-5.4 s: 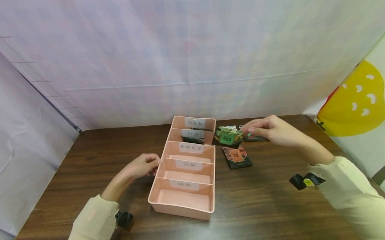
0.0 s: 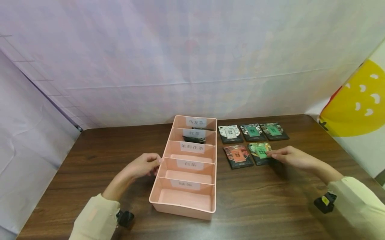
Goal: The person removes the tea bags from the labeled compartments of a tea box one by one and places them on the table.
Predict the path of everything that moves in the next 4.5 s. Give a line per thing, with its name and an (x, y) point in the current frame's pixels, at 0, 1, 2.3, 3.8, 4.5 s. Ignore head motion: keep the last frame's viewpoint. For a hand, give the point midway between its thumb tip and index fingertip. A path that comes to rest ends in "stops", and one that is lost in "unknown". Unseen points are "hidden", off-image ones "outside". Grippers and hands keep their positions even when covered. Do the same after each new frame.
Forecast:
right hand: (272, 154) (268, 147) (243, 139) (216, 138) (210, 138)

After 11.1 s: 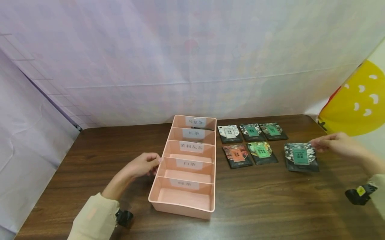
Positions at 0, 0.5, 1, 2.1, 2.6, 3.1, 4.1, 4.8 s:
dark teal tea bag packet: (301, 157) (294, 159) (294, 159) (286, 152) stops
right hand: (315, 140) (312, 142) (307, 156) (294, 155) (293, 155) (294, 153) (277, 144) (262, 138)

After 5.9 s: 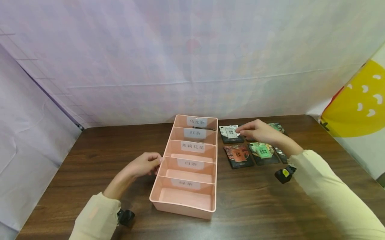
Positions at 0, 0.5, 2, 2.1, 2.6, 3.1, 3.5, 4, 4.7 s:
right hand: (242, 131) (235, 130) (220, 126) stops

